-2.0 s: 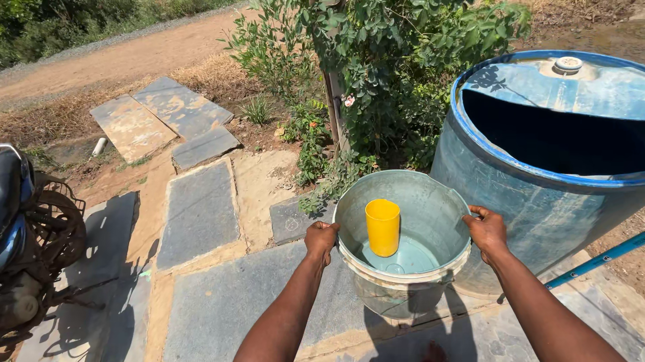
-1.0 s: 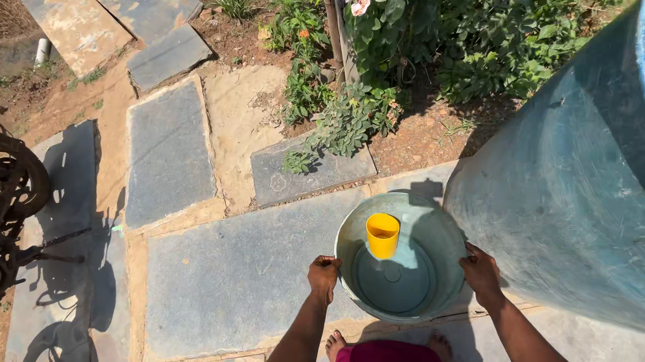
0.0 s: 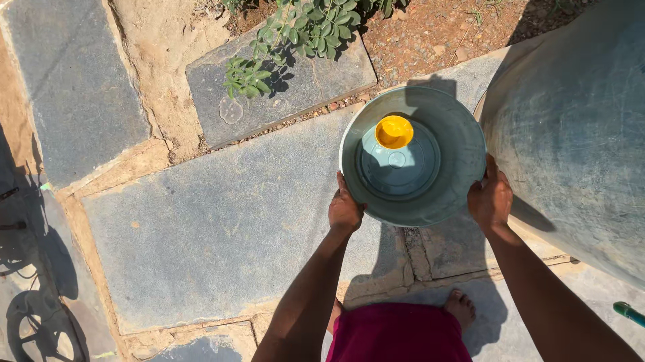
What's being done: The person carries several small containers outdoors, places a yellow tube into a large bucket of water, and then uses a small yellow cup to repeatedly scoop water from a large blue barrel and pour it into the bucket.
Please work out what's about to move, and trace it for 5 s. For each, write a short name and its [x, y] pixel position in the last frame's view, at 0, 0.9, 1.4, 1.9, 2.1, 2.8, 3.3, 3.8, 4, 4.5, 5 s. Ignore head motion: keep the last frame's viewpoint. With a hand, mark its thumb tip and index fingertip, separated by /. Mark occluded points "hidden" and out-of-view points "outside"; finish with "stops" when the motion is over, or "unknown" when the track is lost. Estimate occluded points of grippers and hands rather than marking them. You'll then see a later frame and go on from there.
tall yellow plastic cup: [394, 133] [407, 164] [437, 191] hidden hidden hidden hidden hidden hidden outside outside
left hand: [362, 204]/[335, 175] [369, 209]/[332, 173] [392, 251]/[354, 198] unknown
right hand: [480, 183]/[489, 154] [415, 184]/[413, 181] [442, 231]/[432, 218] unknown

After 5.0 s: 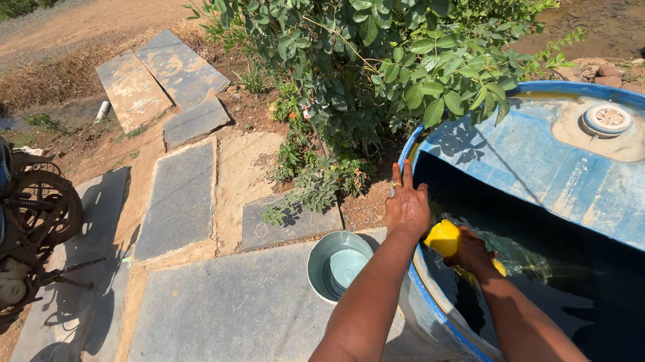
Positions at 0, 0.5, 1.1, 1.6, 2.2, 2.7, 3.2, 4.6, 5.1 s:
tall yellow plastic cup: [462, 249] [465, 247] [458, 214] [423, 221] [423, 225] [421, 214] [418, 199] [455, 221] [496, 249]
left hand: [417, 203]/[421, 190] [416, 203]/[422, 188] [411, 215]/[391, 190] [341, 245]/[328, 227] [332, 255]/[320, 235] [332, 257]/[320, 235] [327, 256]/[316, 234] [408, 216]/[388, 189] [423, 216]/[418, 180]
right hand: [443, 264]/[460, 228] [451, 255]/[472, 219] [441, 229]/[482, 180] [407, 240]/[413, 186] [407, 248]/[399, 196] [403, 236]/[388, 184] [401, 219]/[377, 171] [443, 239]/[471, 181] [473, 260]/[489, 218]

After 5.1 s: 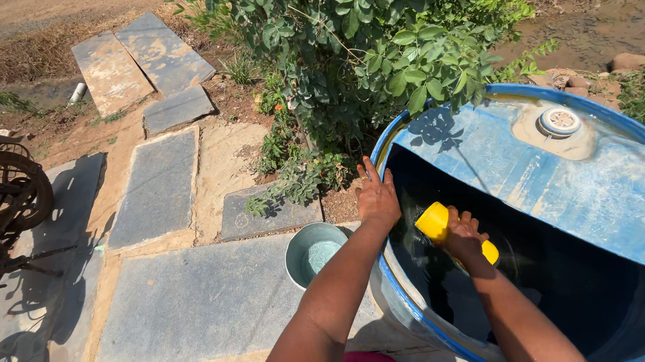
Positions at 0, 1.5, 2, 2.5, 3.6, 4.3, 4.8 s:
tall yellow plastic cup: [456, 234] [438, 223] [427, 215] [405, 218] [394, 217] [378, 203] [380, 196]
left hand: [388, 200]/[385, 167] [389, 192]/[385, 170] [380, 191]/[370, 162] [339, 234]/[325, 221] [311, 246]/[296, 226] [309, 246]/[294, 227] [321, 244]/[304, 228]
right hand: [434, 245]/[451, 206] [427, 231]/[449, 198] [414, 228]/[447, 188] [387, 238]/[394, 183] [374, 237]/[358, 182] [360, 207]/[334, 172] [362, 205]/[340, 171]

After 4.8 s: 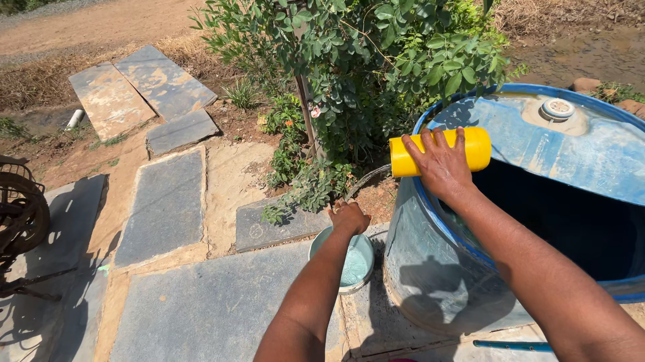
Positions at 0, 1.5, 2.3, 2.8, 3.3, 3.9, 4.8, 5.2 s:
tall yellow plastic cup: [440, 152] [456, 213] [457, 213] [457, 176] [451, 163] [441, 157] [441, 136] [435, 144]
left hand: [370, 216]/[351, 207] [440, 175]/[434, 150] [436, 173]/[431, 149] [426, 159]/[416, 145] [405, 204]/[393, 199] [364, 202]/[347, 199] [364, 207]/[344, 201] [363, 207]/[341, 204]
right hand: [424, 163]/[406, 134] [438, 225]/[443, 192] [440, 222]/[448, 192] [447, 187]/[472, 152] [437, 184]/[442, 135] [424, 183]/[409, 135] [423, 150]/[396, 124] [418, 156]/[394, 132]

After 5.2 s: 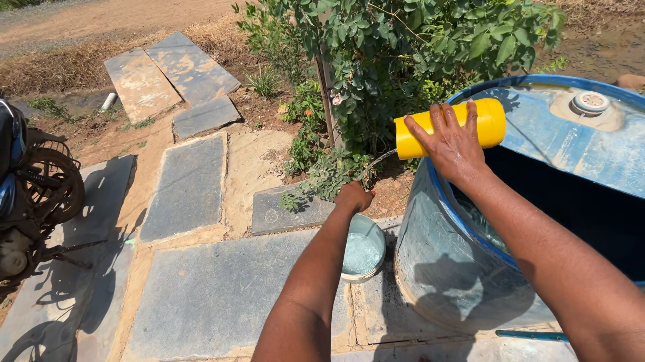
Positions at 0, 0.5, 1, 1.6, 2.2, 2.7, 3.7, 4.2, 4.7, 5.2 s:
tall yellow plastic cup: [450, 129] [492, 175] [519, 223] [472, 212] [463, 206] [480, 179] [472, 163] [480, 150] [471, 142] [482, 162]
left hand: [375, 192]/[354, 188] [437, 172]/[418, 160] [439, 162]/[445, 139] [445, 168]/[446, 140] [443, 167]/[445, 140] [444, 160]/[429, 136] [367, 210]/[351, 188] [365, 217]/[348, 196] [365, 216]/[347, 195] [397, 201]/[376, 181]
right hand: [432, 141]/[408, 115] [472, 189]/[493, 144] [500, 225]/[502, 195] [456, 222]/[464, 190] [446, 214]/[458, 183] [469, 191]/[498, 156] [449, 186]/[444, 138] [459, 158]/[442, 128] [447, 155]/[426, 131] [463, 182]/[471, 131]

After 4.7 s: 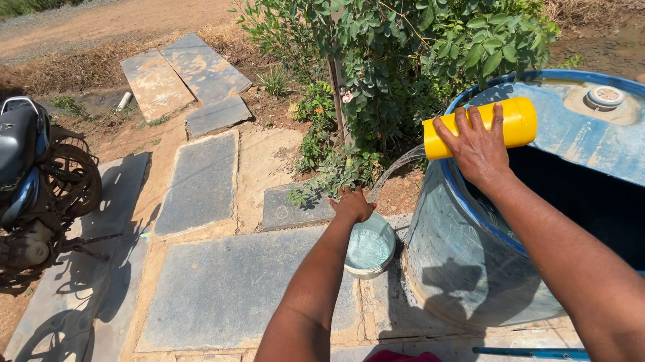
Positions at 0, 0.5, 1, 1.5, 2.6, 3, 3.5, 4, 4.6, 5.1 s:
tall yellow plastic cup: [480, 129] [491, 150] [511, 192] [490, 201] [477, 196] [479, 174] [482, 145] [474, 148] [497, 116] [495, 95]
left hand: [375, 205]/[357, 185] [407, 190]/[386, 172] [469, 160]/[451, 136] [460, 165]/[445, 129] [459, 164]/[447, 130] [458, 154]/[441, 127] [444, 178]/[425, 163] [386, 190]/[369, 176] [385, 188]/[369, 172] [372, 189]/[354, 174]
right hand: [457, 142]/[436, 119] [472, 171]/[480, 120] [494, 207]/[497, 167] [473, 207]/[476, 180] [458, 205]/[467, 174] [470, 183]/[494, 150] [470, 167]/[483, 117] [457, 171]/[446, 125] [475, 136]/[454, 96] [467, 109]/[439, 85]

